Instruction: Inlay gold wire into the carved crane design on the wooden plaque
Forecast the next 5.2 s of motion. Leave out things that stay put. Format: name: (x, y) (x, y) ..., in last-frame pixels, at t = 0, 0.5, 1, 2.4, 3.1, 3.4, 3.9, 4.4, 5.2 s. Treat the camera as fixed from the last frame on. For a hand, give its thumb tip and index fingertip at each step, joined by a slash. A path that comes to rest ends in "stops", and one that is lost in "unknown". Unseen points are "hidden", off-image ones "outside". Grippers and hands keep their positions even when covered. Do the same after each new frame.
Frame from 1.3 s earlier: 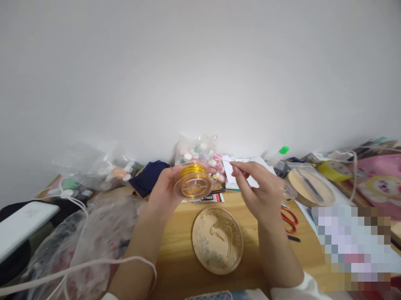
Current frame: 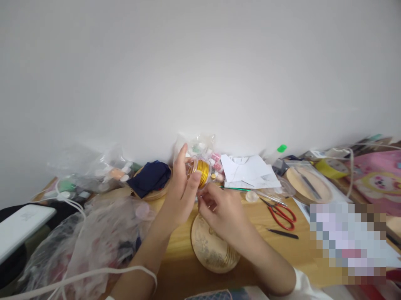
spool of gold wire: (199, 172) (196, 169) (199, 171) (211, 193) (206, 179) (203, 174) (200, 173) (160, 184) (114, 195)
left hand: (196, 170)/(184, 147) (201, 170)/(184, 148) (207, 176)/(200, 154) (212, 188)/(221, 181) (207, 179)/(210, 166) (209, 178)/(201, 157) (200, 176)/(191, 155) (123, 200)/(118, 203) (108, 223)/(110, 218)
right hand: (203, 199)/(198, 201) (199, 199)/(191, 207) (209, 192)/(200, 194) (230, 182)/(227, 184) (224, 194)/(227, 164) (215, 194)/(227, 158) (207, 172)/(212, 159) (165, 179)/(169, 170) (112, 190)/(114, 180)

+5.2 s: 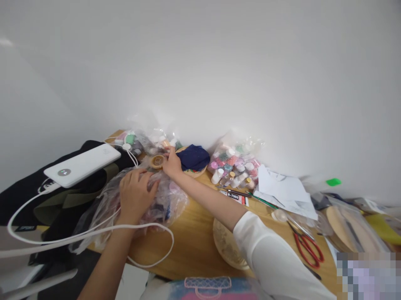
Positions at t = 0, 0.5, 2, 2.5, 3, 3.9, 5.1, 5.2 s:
round wooden plaque with crane design: (232, 242) (232, 242) (232, 242) (232, 242) (232, 242) (232, 242) (237, 236) (237, 234)
left hand: (157, 180)/(157, 177) (160, 173)/(158, 171) unknown
right hand: (160, 156)/(162, 149) (161, 157)/(164, 152) (356, 243)/(350, 239) (280, 202)/(279, 198) (272, 190)/(269, 191) (276, 262)/(269, 256) (257, 263)/(257, 248) (258, 258)/(257, 245)

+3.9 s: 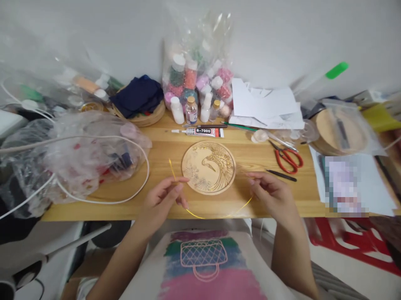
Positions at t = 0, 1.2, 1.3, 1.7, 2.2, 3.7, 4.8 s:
length of gold wire: (212, 218) (212, 221) (211, 228) (206, 222) (202, 219) (263, 218) (263, 208)
left hand: (184, 184)/(188, 182) (187, 188)/(189, 178) (192, 196)/(195, 187) (184, 185)/(184, 174) (189, 188)/(190, 177) (224, 225)/(222, 228) (198, 211)/(203, 207)
right hand: (249, 180)/(244, 177) (231, 186)/(235, 173) (233, 181)/(235, 171) (236, 172)/(236, 165) (239, 161)/(235, 154) (207, 205)/(202, 207) (205, 217)/(197, 221)

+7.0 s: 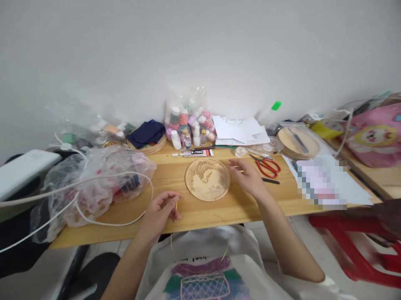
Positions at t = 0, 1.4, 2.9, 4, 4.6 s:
round wooden plaque with crane design: (207, 178) (210, 188) (210, 188) (195, 206) (195, 206)
length of gold wire: (199, 266) (200, 216) (191, 170) (200, 175) (200, 177)
black tweezers: (271, 181) (262, 179) (218, 162) (218, 168) (222, 164)
left hand: (184, 196)/(180, 198) (198, 169)/(195, 172) (189, 170)/(194, 169) (196, 176)/(202, 177) (198, 177)/(200, 180)
right hand: (229, 167)/(226, 162) (259, 180)/(257, 175) (210, 164)/(211, 166) (210, 169)/(210, 174) (213, 164)/(209, 165)

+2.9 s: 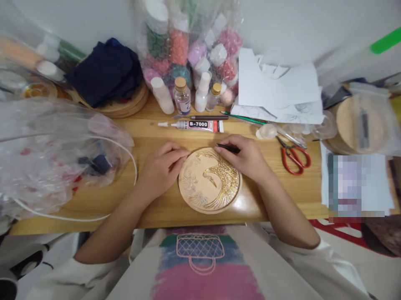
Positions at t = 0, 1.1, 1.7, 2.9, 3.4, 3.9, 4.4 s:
round wooden plaque with crane design: (210, 180) (189, 203) (188, 202) (194, 195) stops
length of gold wire: (186, 157) (199, 165) (199, 166) (207, 160) (204, 162) (207, 162) (208, 175)
black tweezers: (228, 148) (228, 162) (237, 160) (253, 147) (226, 174) (225, 174) (231, 193)
left hand: (184, 157)/(191, 154) (193, 167)/(201, 166) (196, 168)/(198, 168) (200, 163)/(207, 164) (202, 162)/(207, 158) (204, 163)/(206, 162) (200, 175)/(201, 178)
right hand: (216, 148)/(217, 150) (215, 160)/(213, 164) (221, 153)/(214, 152) (225, 146)/(221, 144) (209, 169)/(206, 169) (209, 167)/(206, 168) (212, 180)/(207, 183)

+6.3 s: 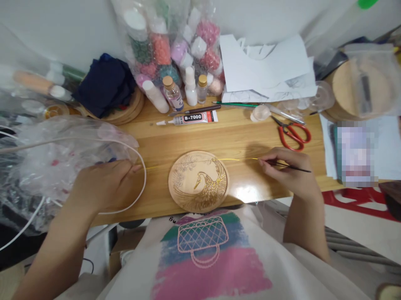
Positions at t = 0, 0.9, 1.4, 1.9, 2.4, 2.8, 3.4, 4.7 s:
length of gold wire: (213, 160) (232, 148) hidden hidden hidden (259, 124) hidden hidden
black tweezers: (291, 167) (304, 156) (290, 154) (285, 162) (280, 170) stops
left hand: (134, 168)/(124, 179) (118, 145)/(116, 150) (143, 144)/(138, 160) (202, 140)/(197, 148) (217, 128)/(220, 129) (241, 140)/(245, 127) unknown
right hand: (260, 162)/(260, 165) (269, 151)/(269, 155) (270, 147)/(263, 143) (245, 138)/(246, 137) (250, 133)/(247, 136) (275, 139)/(272, 144) unknown

